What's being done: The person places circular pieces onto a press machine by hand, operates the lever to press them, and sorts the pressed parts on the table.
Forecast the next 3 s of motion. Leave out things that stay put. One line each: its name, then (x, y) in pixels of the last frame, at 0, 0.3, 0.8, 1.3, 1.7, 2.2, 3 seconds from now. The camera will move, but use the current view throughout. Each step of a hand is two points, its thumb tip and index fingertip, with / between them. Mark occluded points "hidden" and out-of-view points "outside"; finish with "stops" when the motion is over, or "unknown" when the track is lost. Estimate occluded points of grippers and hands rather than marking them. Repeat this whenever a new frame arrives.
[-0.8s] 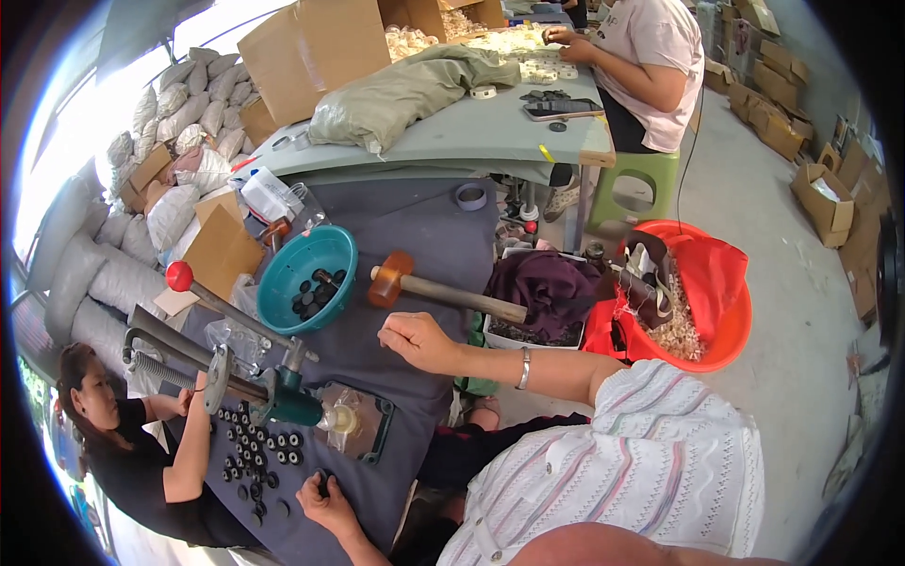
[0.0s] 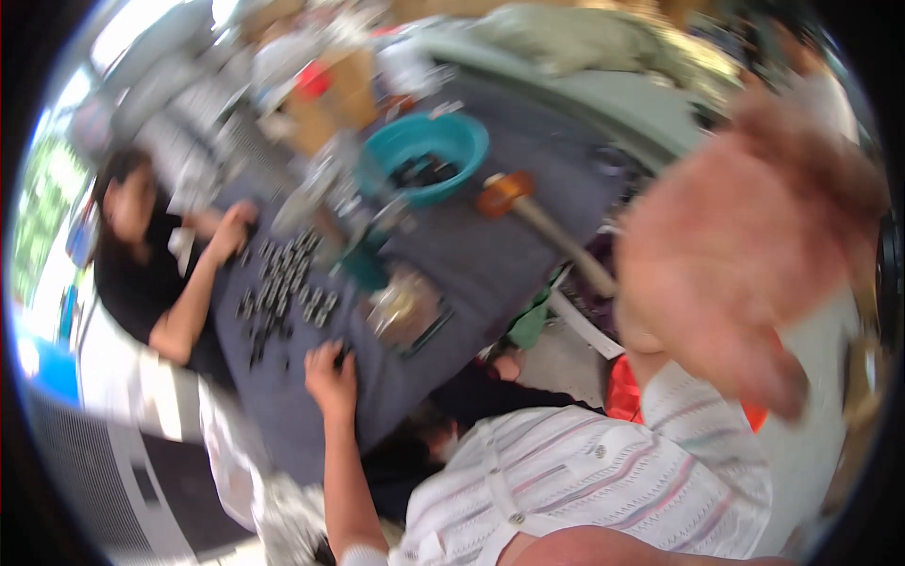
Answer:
black circular piece: (341, 358) (341, 330) (347, 381) (339, 343) (336, 347) (391, 303) (388, 304)
left hand: (350, 357)/(341, 346) (346, 341)/(335, 335) (356, 377)/(346, 373) (351, 347)/(325, 323) (351, 351)/(319, 326) (403, 303)/(358, 267) (409, 300)/(364, 265)

